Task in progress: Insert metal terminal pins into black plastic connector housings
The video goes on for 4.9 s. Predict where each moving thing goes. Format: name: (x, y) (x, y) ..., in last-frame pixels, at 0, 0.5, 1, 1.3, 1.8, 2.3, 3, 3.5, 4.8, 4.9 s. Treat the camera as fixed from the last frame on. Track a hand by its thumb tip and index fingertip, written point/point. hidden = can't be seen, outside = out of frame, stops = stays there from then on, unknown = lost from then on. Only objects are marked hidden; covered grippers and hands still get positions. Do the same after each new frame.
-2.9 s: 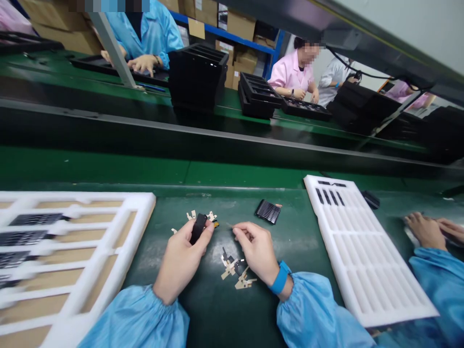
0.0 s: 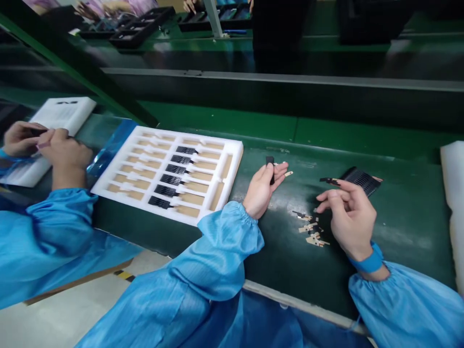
black plastic housing: (270, 169) (302, 188) (309, 193) (309, 193) (310, 193) (309, 194) (309, 190) (310, 197) (315, 199) (316, 199)
small black flex terminal strip: (328, 181) (325, 193) (320, 195) (320, 196) hidden hidden (315, 195) (313, 206) (326, 200) (328, 200)
left hand: (272, 164)/(281, 172) (300, 198)/(305, 192) (309, 204)/(312, 198) (308, 205)/(312, 198) (309, 205)/(313, 198) (313, 204)/(310, 200) (308, 195)/(309, 196) (308, 208)/(303, 202) (308, 209)/(308, 202) (307, 208)/(309, 202)
right hand: (329, 191)/(332, 185) (317, 194)/(320, 196) (313, 197)/(315, 197) (313, 197)/(315, 197) (313, 197)/(315, 197) (312, 199)/(316, 200) (326, 196)/(327, 192) (319, 200)/(320, 200) (320, 201)/(325, 205) (320, 200)/(325, 203)

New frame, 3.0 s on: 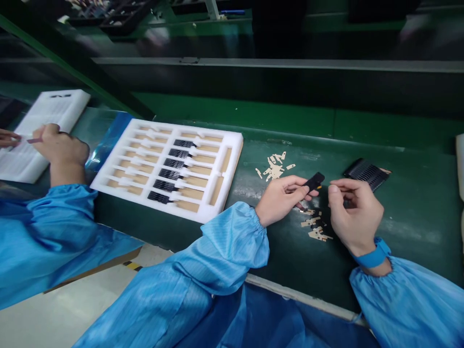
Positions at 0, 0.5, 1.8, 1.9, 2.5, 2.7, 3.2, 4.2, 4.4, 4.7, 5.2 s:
black plastic housing: (313, 183) (317, 189) (322, 190) (323, 191) (322, 188) (326, 188) (326, 192) (332, 194) (333, 195) stops
small black flex terminal strip: (319, 189) (317, 200) (331, 193) (334, 193) (330, 186) (333, 185) (330, 185) hidden hidden hidden hidden
left hand: (312, 188)/(313, 189) (312, 202)/(307, 195) (312, 202)/(312, 195) (311, 201)/(313, 195) (322, 197)/(310, 192) (326, 199)/(312, 193) (320, 198)/(316, 197) stops
right hand: (331, 189)/(333, 185) (324, 193)/(325, 194) (325, 194)/(330, 198) (325, 193)/(330, 196) (330, 187)/(331, 191) (330, 186)/(334, 190) (329, 190)/(330, 186) (340, 184)/(337, 188) stops

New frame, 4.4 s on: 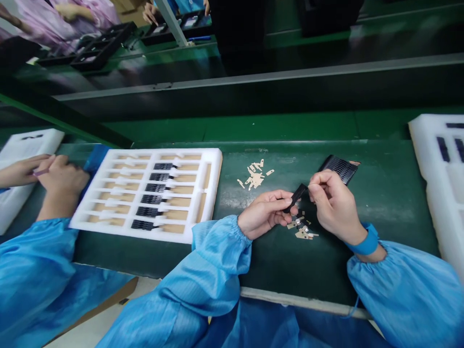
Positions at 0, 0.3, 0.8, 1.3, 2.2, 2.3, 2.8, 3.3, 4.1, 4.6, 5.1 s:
black plastic housing: (297, 197) (297, 199) (297, 195) (296, 196) (296, 207) (299, 206) (288, 195) (285, 194) (286, 136) stops
black plastic housing: hidden hidden hidden hidden hidden hidden hidden hidden hidden (338, 177) (285, 176)
left hand: (296, 201)/(295, 201) (296, 203)/(296, 203) (296, 201)/(295, 200) (295, 200)/(295, 199) (299, 209)/(298, 207) (298, 210)/(298, 208) (296, 195)/(295, 194) (296, 194)/(296, 194) (285, 182)/(291, 194) (285, 183)/(292, 194) (278, 179)/(279, 177)
right hand: (313, 184)/(312, 188) (312, 184)/(311, 189) (311, 183)/(312, 188) (308, 182)/(310, 188) (309, 190)/(301, 203) (309, 189)/(302, 205) (305, 186)/(297, 178) (305, 184)/(300, 178) (325, 168)/(325, 165) (327, 177)/(329, 175) (297, 201)/(298, 199)

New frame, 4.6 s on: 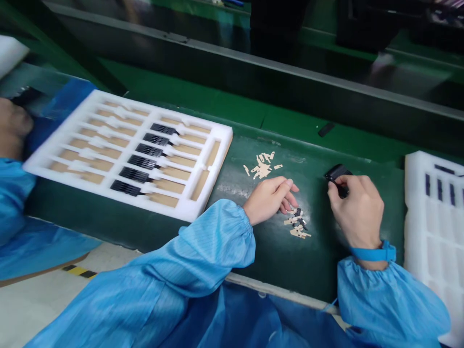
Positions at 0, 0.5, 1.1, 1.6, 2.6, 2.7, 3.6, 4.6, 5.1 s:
black plastic housing: (341, 188) (294, 174) (286, 171) (280, 174) (282, 180) (282, 182) (287, 189) (289, 191) (277, 173)
small black flex terminal strip: hidden hidden (284, 210) (283, 213) (297, 192) (296, 194) (296, 193) (295, 200) (299, 190)
left hand: (292, 181)/(296, 193) (286, 175)/(287, 174) (285, 176)/(287, 175) (285, 179)/(283, 179) (297, 189)/(290, 193) (296, 189)/(289, 192) (292, 192)/(296, 187) (291, 196)/(289, 197) (280, 179)/(275, 183)
right hand: (331, 185)/(333, 184) (301, 201)/(300, 199) (290, 207)/(291, 211) (291, 212)/(296, 213) (301, 193)/(302, 193) (300, 193)/(301, 195) (299, 194)/(300, 193) (299, 198)/(298, 199) (302, 195)/(301, 196)

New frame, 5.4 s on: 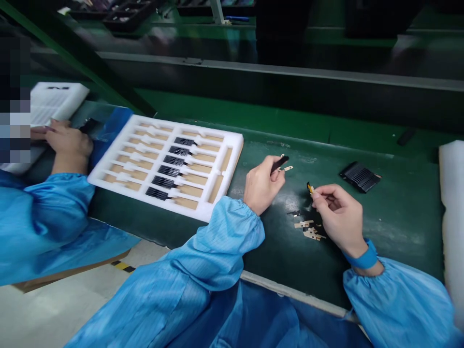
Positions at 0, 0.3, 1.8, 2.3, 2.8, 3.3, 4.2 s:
black plastic housing: (280, 163) (296, 185) (297, 180) (303, 191) (298, 174) (308, 190) (308, 190)
small black flex terminal strip: (310, 189) (310, 195) (312, 188) (312, 187) (321, 189) (319, 191) hidden
left hand: (283, 171)/(284, 165) (308, 193)/(302, 195) (312, 186)/(307, 186) (300, 191)/(303, 189) (295, 179)/(298, 179) (311, 197)/(312, 193) (309, 198)/(313, 192)
right hand: (314, 193)/(314, 195) (315, 195)/(313, 197) (329, 181)/(321, 183) (317, 186)/(315, 200) (314, 189)/(318, 190) (310, 192)/(315, 193) (310, 195)/(314, 195)

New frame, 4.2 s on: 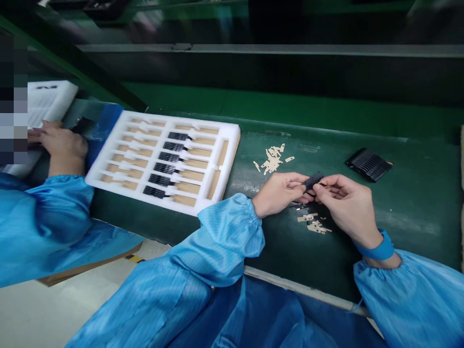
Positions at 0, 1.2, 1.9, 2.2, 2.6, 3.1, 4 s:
left hand: (313, 190)/(317, 184) (307, 190)/(316, 186) (313, 181)/(307, 181) (313, 185)/(305, 185) (313, 191)/(304, 188) (311, 195)/(306, 190) (307, 194)/(314, 187)
right hand: (313, 187)/(318, 188) (313, 187)/(317, 188) (333, 177)/(332, 179) (314, 182)/(316, 173) (317, 186)/(316, 185) (322, 187)/(320, 188) (322, 186)/(326, 189)

